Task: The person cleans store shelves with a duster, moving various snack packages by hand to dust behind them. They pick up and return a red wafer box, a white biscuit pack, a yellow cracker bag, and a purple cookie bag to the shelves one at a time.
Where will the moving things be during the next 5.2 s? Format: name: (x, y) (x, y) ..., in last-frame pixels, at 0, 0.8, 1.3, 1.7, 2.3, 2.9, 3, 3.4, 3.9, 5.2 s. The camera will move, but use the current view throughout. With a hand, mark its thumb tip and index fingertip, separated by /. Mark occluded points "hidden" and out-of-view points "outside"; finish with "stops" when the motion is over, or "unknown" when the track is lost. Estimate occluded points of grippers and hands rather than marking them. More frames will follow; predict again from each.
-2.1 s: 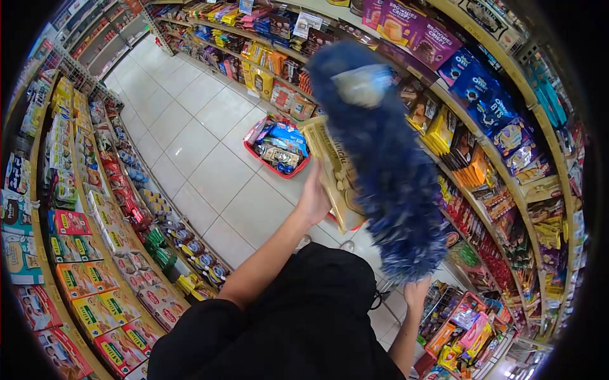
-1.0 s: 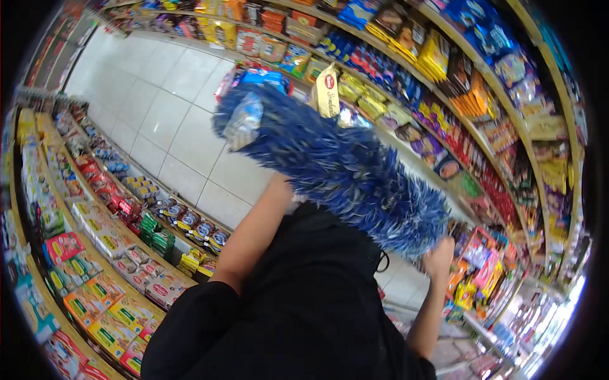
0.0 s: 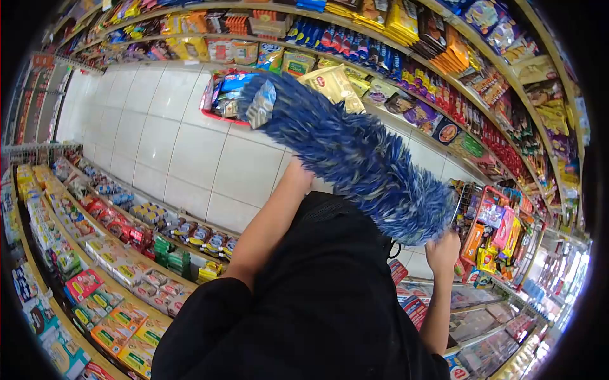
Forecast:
blue fluffy duster: (352, 161) (393, 135) (366, 117) (348, 147) (297, 108) (298, 110) (300, 109) (294, 101) stops
cream Roma sandwich biscuit pack: (331, 93) (325, 126) (345, 152) (281, 144) (281, 183) (321, 154) (321, 152) (325, 146) (395, 107) (545, 124)
left hand: (305, 117)/(331, 114) (330, 112)/(348, 114) (331, 111)/(346, 110) (269, 127)/(284, 124) (264, 185)/(270, 187) (307, 169)/(307, 170) (306, 166)/(306, 167) (304, 156)/(309, 157) (364, 105)/(367, 106) (528, 124)/(528, 106)
right hand: (426, 235)/(435, 226) (421, 239)/(426, 241) (407, 202)/(417, 208) (400, 205)/(414, 204) (331, 129)/(338, 125) (334, 127)/(338, 120) (335, 127)/(339, 119) (346, 126)/(352, 123) (421, 166)/(420, 150) (516, 163)/(519, 157)

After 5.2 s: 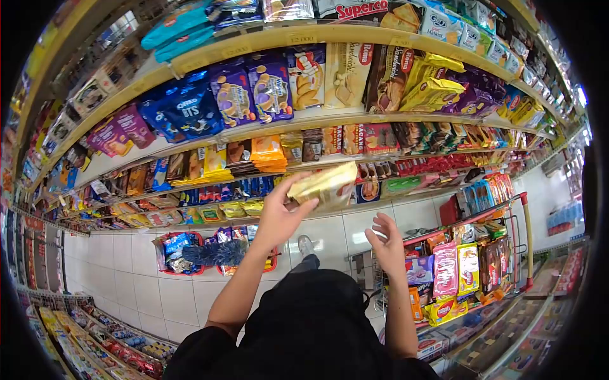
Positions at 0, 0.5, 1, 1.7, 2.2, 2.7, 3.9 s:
cream Roma sandwich biscuit pack: (324, 186) (303, 76) (327, 69) (346, 61) (356, 62) (349, 63) (258, 113)
left hand: (315, 202)/(308, 175) (295, 98)/(281, 73) (323, 90)/(317, 66) (336, 73)/(326, 61) (341, 77)/(333, 67) (336, 88)/(328, 81) (263, 223)/(261, 215)
right hand: (368, 232)/(380, 214) (369, 145)/(376, 135) (356, 94)/(366, 82) (357, 70)/(372, 57) (366, 74)/(381, 63) (363, 74)/(386, 61) (313, 309)/(302, 322)

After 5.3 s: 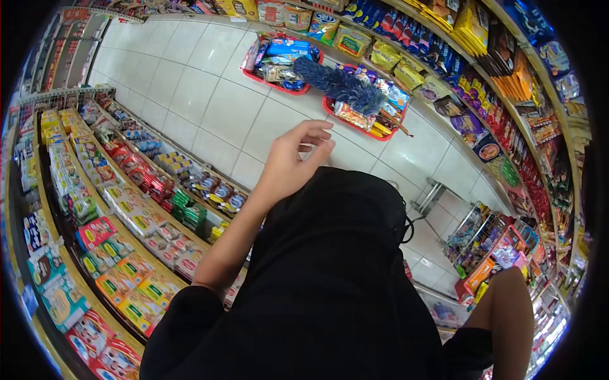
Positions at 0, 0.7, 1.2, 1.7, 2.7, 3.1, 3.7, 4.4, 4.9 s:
blue fluffy duster: (343, 86) (343, 86) (352, 91) (426, 176) (406, 108) (458, 141) (528, 208) (542, 165) (529, 176)
red Kacang crackers pack: (353, 116) (353, 116) (353, 116) (355, 116) (354, 108) (391, 131) (516, 210) (500, 174) (528, 159)
left hand: (330, 147)/(331, 129) (320, 123)/(320, 121) (341, 112)/(330, 107) (351, 115)/(338, 106) (345, 112)/(340, 106) (390, 139)/(383, 116) (498, 209)/(521, 211) (503, 173)/(500, 162) (514, 166)/(511, 151)
right hand: outside (379, 114)/(387, 106) (396, 129)/(399, 128) (394, 223)/(397, 230) (414, 187)/(417, 190) (450, 228)/(452, 230) (504, 253)/(498, 255) (508, 234)/(504, 230) (502, 217)/(496, 224)

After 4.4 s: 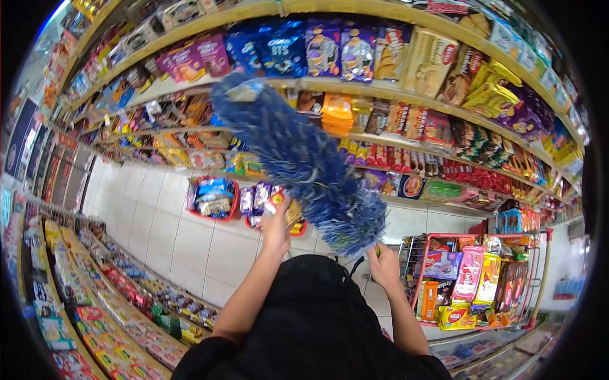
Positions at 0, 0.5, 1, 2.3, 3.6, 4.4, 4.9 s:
blue fluffy duster: (304, 166) (332, 184) (305, 181) (229, 197) (236, 197) stops
red Kacang crackers pack: (284, 206) (279, 177) (258, 190) (234, 242) (411, 140) (408, 117) (401, 118)
left hand: (287, 203)/(285, 197) (254, 194)/(269, 184) (238, 209)/(248, 205) (229, 250)/(228, 253) (410, 153)/(409, 131) (402, 137)/(403, 118) (388, 144)/(390, 136)
right hand: (367, 247)/(373, 247) (370, 237)/(377, 247) (352, 248)/(358, 254) (258, 205)/(260, 200) (396, 159)/(416, 152) (393, 134)/(408, 130) (398, 133)/(410, 125)

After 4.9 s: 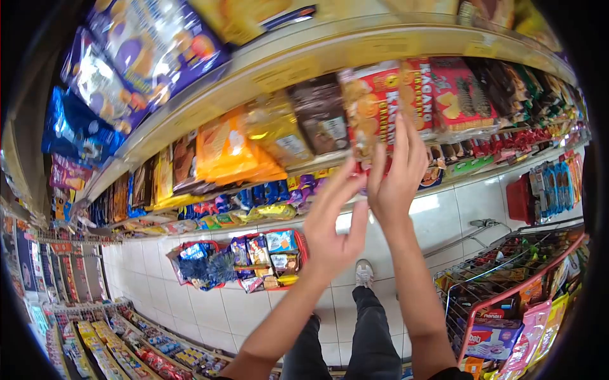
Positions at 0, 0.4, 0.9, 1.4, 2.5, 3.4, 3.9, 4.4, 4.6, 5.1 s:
blue fluffy duster: (211, 269) (211, 269) (203, 271) (225, 279) (242, 282) (201, 292) (234, 291) (247, 294) (248, 314) (226, 315)
purple cookie bag: (240, 251) (240, 251) (240, 251) (240, 251) hidden (225, 309) (215, 303) (246, 310) (253, 320) (272, 342)
left hand: (359, 199)/(359, 175) (287, 328)/(285, 320) (246, 344)/(249, 343) (228, 301)/(228, 299) (230, 275)/(226, 270) (202, 302)/(208, 295) (201, 310)/(210, 301) (232, 303)/(242, 294) (230, 298)/(238, 289) (248, 315)/(257, 310)
right hand: (380, 145)/(402, 117) (321, 223)/(326, 209) (239, 271)/(237, 264) (276, 291)/(279, 286) (295, 310)/(296, 311) (245, 323)/(252, 324) (276, 331)/(284, 334) (292, 341)/(301, 343) (305, 355)/(316, 357) (289, 337)/(300, 333)

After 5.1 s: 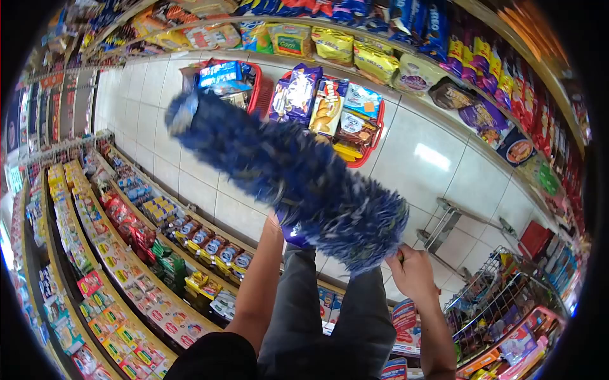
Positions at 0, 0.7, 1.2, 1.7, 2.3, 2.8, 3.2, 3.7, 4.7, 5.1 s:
blue fluffy duster: (290, 180) (275, 167) (146, 182) (92, 121) (168, 98) (177, 215) (135, 151) (140, 129) (261, 184) (214, 110)
purple cookie bag: (295, 231) (229, 218) (133, 232) (109, 202) (86, 188) (103, 191) (117, 202) (113, 203) (205, 159) (210, 201)
left hand: (288, 182)/(303, 180) (241, 227)/(224, 211) (133, 230)/(149, 220) (115, 206)/(126, 194) (84, 191)/(110, 175) (122, 193)/(112, 190) (136, 207)/(124, 198) (110, 188)/(125, 179) (213, 175)/(204, 171) (208, 211)/(208, 212)
right hand: (385, 254)/(393, 250) (341, 240)/(363, 247) (219, 334)/(267, 339) (174, 311)/(214, 313) outside (235, 339)/(268, 350) (204, 350)/(242, 349) (200, 265)/(234, 269) (299, 228)/(313, 231) (262, 134)/(272, 130)

